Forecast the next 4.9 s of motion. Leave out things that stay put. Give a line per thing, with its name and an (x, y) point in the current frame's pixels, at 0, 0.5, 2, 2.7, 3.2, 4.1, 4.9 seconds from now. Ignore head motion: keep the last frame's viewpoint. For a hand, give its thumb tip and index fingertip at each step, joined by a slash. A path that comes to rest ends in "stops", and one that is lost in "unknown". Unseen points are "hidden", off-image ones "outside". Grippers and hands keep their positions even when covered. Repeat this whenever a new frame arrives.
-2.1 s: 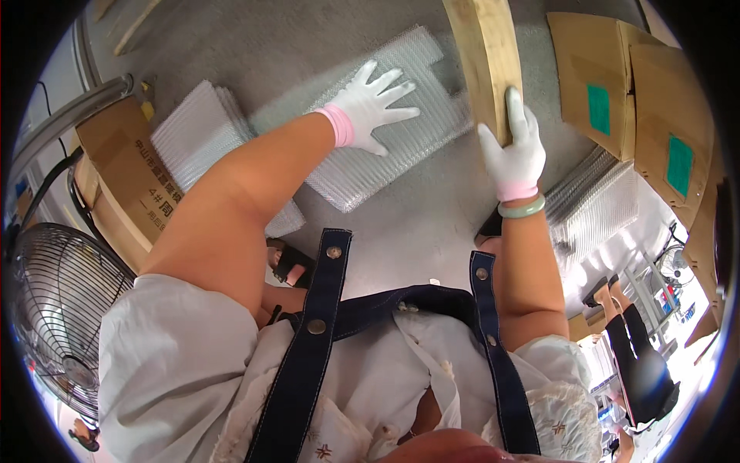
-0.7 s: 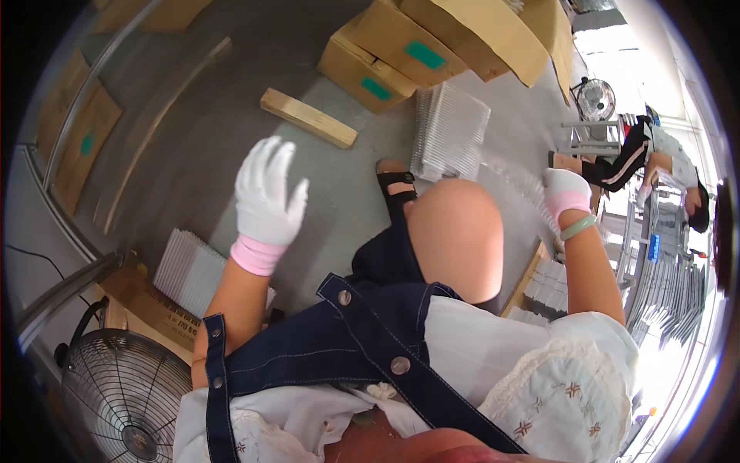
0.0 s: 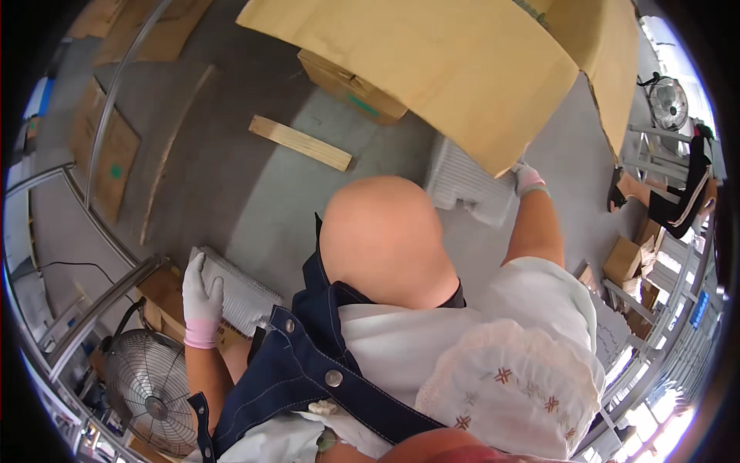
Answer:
notched metal mesh sheet: (476, 183) (469, 133) hidden hidden hidden hidden hidden
notched metal mesh sheet: (237, 293) (237, 293) (219, 285) (209, 298) (211, 293) (209, 296) (200, 303)
left hand: (216, 280)/(200, 254) (230, 281)/(226, 281) (241, 307)/(222, 302) (229, 316)/(218, 315) unknown
right hand: (504, 158)/(509, 158) (493, 137)/(498, 132) (298, 267)/(308, 255) (218, 309)/(224, 300) (218, 311)/(224, 303) (221, 307)/(225, 299) (224, 294)/(211, 272)

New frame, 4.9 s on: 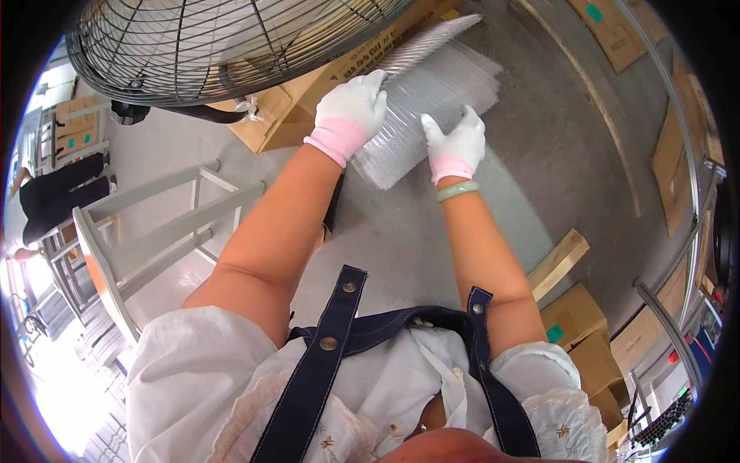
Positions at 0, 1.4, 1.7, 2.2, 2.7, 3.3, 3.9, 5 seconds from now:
notched metal mesh sheet: (410, 56) (410, 98) (408, 92) (430, 92) (560, 183) (637, 245) (630, 248) (639, 351)
left hand: (383, 94)/(377, 76) (411, 212)/(424, 188) (424, 167)/(412, 143) (415, 152)/(405, 122) (457, 108)/(447, 108) (597, 223)/(598, 155) (623, 286)/(643, 209) (584, 363)/(646, 364)
right hand: (426, 117)/(464, 108) (429, 99)/(421, 101) (415, 84)/(418, 92) (476, 94)/(468, 93) (589, 252)/(597, 215) (619, 319)/(637, 290) (614, 313)/(616, 275) (626, 317)/(629, 277)

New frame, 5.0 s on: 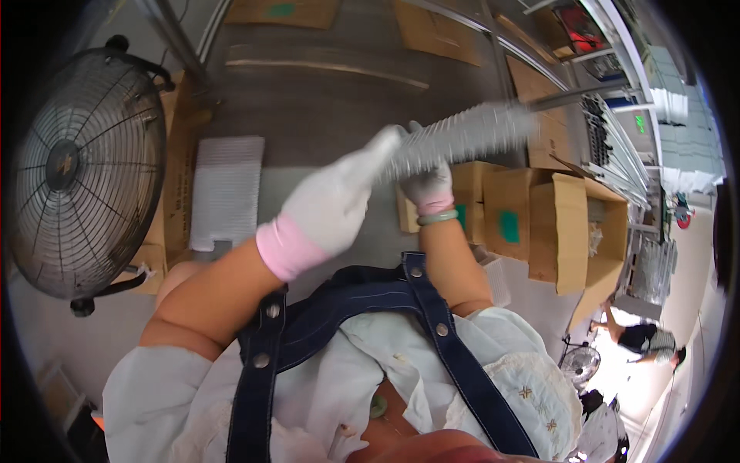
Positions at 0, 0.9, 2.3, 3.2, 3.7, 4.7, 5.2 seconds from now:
wooden block: (407, 208) (407, 208) (379, 169) (384, 155) (395, 188) (419, 238) (411, 191)
notched metal mesh sheet: (451, 139) (349, 149) (330, 175) (328, 181) (331, 178) (332, 176) (332, 185)
left hand: (362, 191)/(393, 137) (313, 142)/(298, 127) (343, 174)/(347, 135) (343, 177)/(354, 141) (345, 178)/(352, 140) (359, 176)/(350, 146) (342, 209)/(364, 199)
right hand: (442, 142)/(414, 124) (385, 158)/(394, 144) (364, 193)/(389, 171) (371, 185)/(391, 161) (364, 212)/(390, 191) (396, 239)/(430, 239) (384, 218)/(408, 201)

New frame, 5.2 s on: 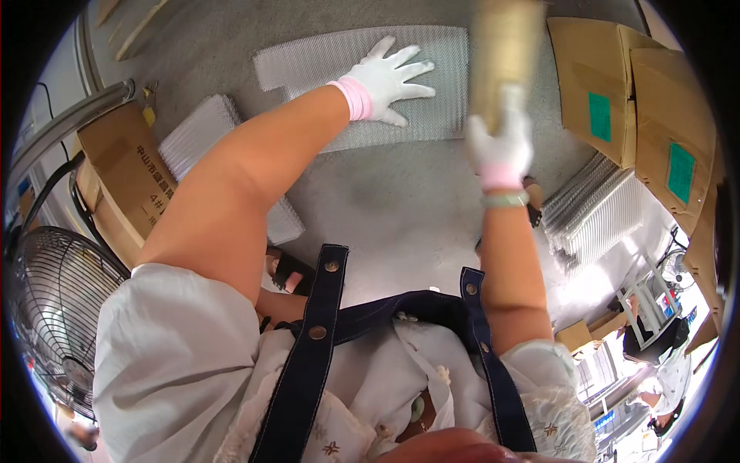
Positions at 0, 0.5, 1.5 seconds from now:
wooden block: (504, 60) (526, 92) (451, 24)
notched metal mesh sheet: (368, 88) (366, 85) (366, 104)
left hand: (400, 119)/(431, 91) (405, 118)/(432, 83) (386, 86)/(381, 21)
right hand: (475, 121)/(510, 86) (504, 117)/(541, 99) (445, 94)/(466, 44)

